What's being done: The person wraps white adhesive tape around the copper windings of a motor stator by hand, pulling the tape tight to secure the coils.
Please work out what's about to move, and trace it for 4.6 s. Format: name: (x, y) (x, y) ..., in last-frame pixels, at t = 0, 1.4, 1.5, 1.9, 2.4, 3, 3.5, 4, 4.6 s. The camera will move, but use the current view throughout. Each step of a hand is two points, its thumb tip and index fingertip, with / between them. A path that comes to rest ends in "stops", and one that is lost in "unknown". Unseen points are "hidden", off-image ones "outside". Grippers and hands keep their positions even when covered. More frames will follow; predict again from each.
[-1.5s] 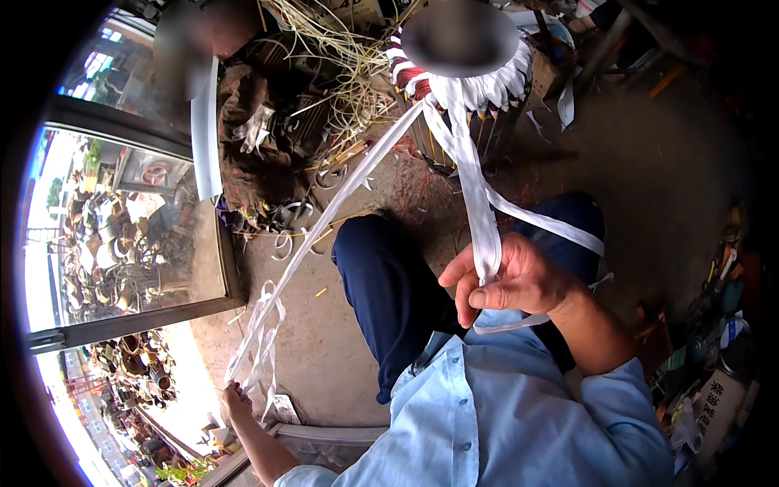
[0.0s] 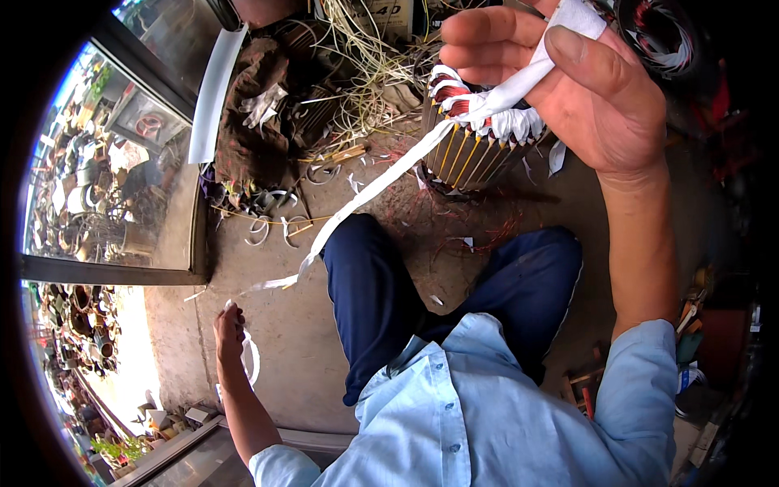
white cloth tape strip: (380, 183) (388, 160) (385, 161) (362, 177) (357, 201) (341, 199) (357, 210) (324, 183) (413, 137)
copper-wound motor core with shaft: (481, 128) (481, 128) (481, 128) (481, 128) (481, 128) (481, 128) (481, 128) (481, 128) (480, 101)
left hand: (233, 304)/(238, 312) (294, 237)/(296, 244) (292, 239)/(294, 246) (252, 289)/(255, 293) (249, 321)/(252, 327) (211, 326)/(215, 328) (178, 299)/(181, 303) (287, 105)/(296, 109) (439, 58)/(444, 60)
right hand: (584, 45)/outside (473, 65)/(472, 32) (471, 71)/(466, 46) (468, 56)/(472, 59) (476, 90)/(475, 88) (456, 97)/(475, 94) (445, 104)/(469, 98) (511, 104)/(543, 87) (522, 122)/(552, 112)

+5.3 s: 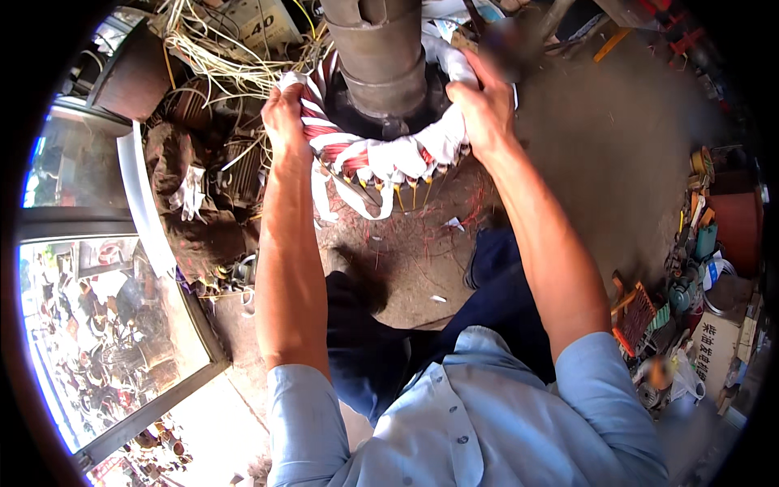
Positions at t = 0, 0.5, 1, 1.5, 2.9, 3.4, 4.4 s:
white cloth tape strip: (353, 201) (372, 212) (273, 235) (357, 398) (538, 391) (517, 417) (448, 370)
thin copper threading wire: hidden hidden hidden hidden hidden (388, 441) (428, 320)
left hand: (295, 83)/(302, 81) (281, 116)/(289, 114) (179, 253)/(195, 248) outside (309, 412)/(286, 395) (441, 417)/(472, 408) (370, 319)/(385, 282)
right hand: (452, 86)/(456, 55) (436, 67)/(422, 37) (446, 188)/(447, 174) (409, 226)/(374, 234) (726, 325)/(730, 318) (619, 288)/(629, 266) (507, 310)/(507, 307)

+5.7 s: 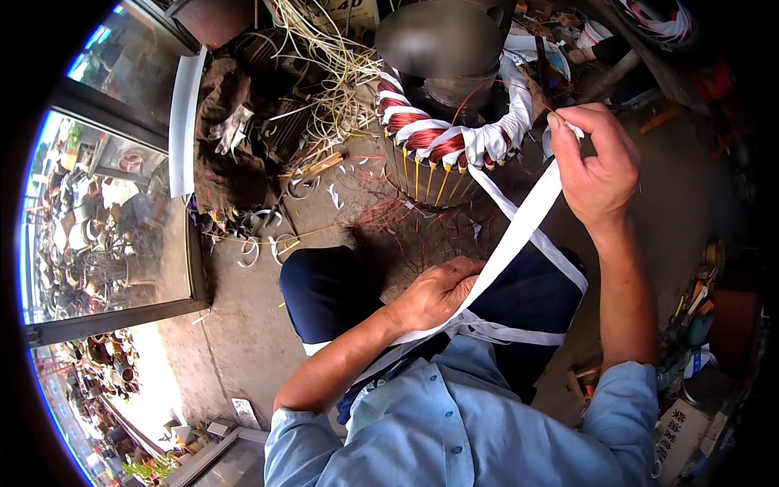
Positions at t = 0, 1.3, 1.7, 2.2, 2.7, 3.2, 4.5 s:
white cloth tape strip: (517, 231) (459, 187) (465, 198) (482, 245) (439, 265) (522, 327) (470, 258)
thin copper threading wire: (477, 89) (439, 203) (398, 238) (339, 289) hidden hidden hidden
left hand: (482, 281)/(485, 270) (428, 205)/(430, 178) (444, 205)/(447, 196) (361, 324)/(365, 319) (200, 420)/(206, 424) (240, 315)/(244, 337) (241, 355)/(253, 365)
right hand: (557, 119)/(565, 114) (464, 110)/(474, 110) (471, 135)/(475, 103) (491, 290)/(475, 259) (411, 414)/(391, 400) (513, 447)/(481, 417) (481, 364)/(454, 335)

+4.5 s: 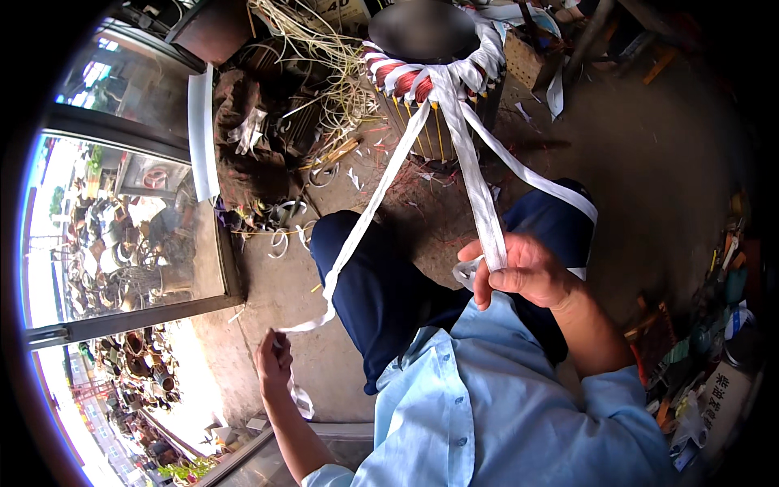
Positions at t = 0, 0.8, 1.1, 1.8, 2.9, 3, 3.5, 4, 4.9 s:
white cloth tape strip: (477, 195) (514, 194) (504, 169) (517, 218) (544, 138) (546, 148) (531, 166) (548, 132) (523, 143)
left hand: (269, 328)/(281, 337) (308, 292)/(317, 303) (272, 404)/(276, 409) (422, 140)/(421, 141) (281, 284)/(291, 292) (298, 230)/(307, 235) (432, 123)/(422, 128) (310, 323)/(310, 329) (389, 174)/(394, 178)
right hand: (494, 281)/(464, 259) (537, 288)/(510, 254) (518, 250)/(495, 219) (546, 366)/(528, 332) (606, 248)/(561, 192) (602, 261)/(561, 206) (581, 289)/(549, 244) (606, 225)/(569, 178) (545, 311)/(498, 243)

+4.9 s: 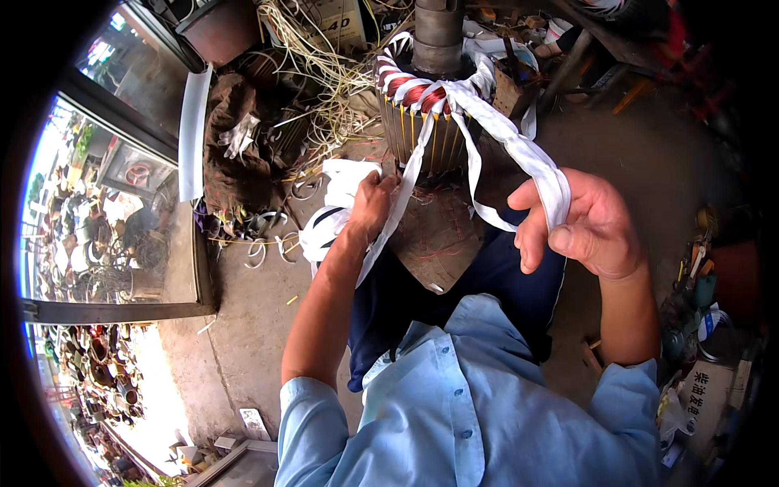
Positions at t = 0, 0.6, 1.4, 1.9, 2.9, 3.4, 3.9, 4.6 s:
white cloth tape strip: (517, 146) (362, 225) (373, 213) (345, 235) (357, 269) (473, 290) (436, 325) (386, 285)
thin copper threading wire: hidden hidden hidden hidden hidden hidden (371, 378) (389, 205)
left hand: (389, 177)/(392, 182) (319, 331)/(316, 337) (266, 290)/(275, 292) (385, 255)/(374, 262) (264, 323)/(265, 328) (176, 297)/(183, 274) (393, 352)/(398, 302) (317, 148)/(376, 127)
right hand: (558, 240)/(515, 199) (535, 42)/(467, 26) (427, 76)/(411, 74) (431, 48)/(419, 44) (411, 235)/(423, 227) (704, 263)/(696, 268) (634, 264)/(636, 260) (401, 234)/(389, 235)

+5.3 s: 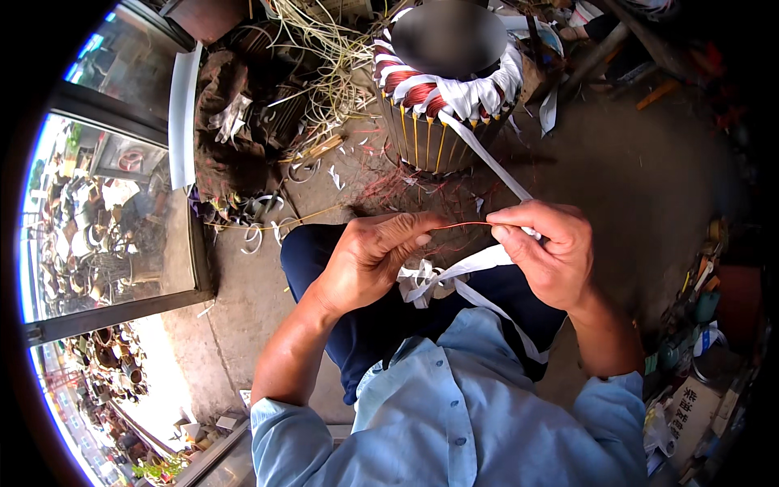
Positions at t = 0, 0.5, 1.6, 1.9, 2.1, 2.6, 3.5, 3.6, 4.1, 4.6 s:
white cloth tape strip: (469, 264) (534, 185) (492, 157) (468, 162) (470, 155) (488, 200) (485, 225) (490, 230) (347, 234) (374, 243)
thin copper threading wire: (463, 224) (515, 50) (448, 122) (436, 136) (412, 179) (351, 294) hidden hidden hidden hidden
left hand: (430, 235)/(440, 217) (457, 139)/(462, 146) (471, 170)/(476, 183) (426, 161)/(426, 134) (438, 148)/(440, 134) (288, 298)/(308, 308) (328, 197)/(346, 204) (384, 156)/(401, 167) (271, 330)/(275, 344) (228, 370)/(236, 376)
right hand: (502, 227)/(495, 220) (588, 85)/(588, 73) (470, 63)/(473, 63) (463, 74)/(464, 76) (459, 71)/(456, 55) (518, 111)/(497, 81) (479, 317)/(490, 260) (481, 332)/(497, 275) (542, 275)/(549, 214) (479, 260)/(485, 210)

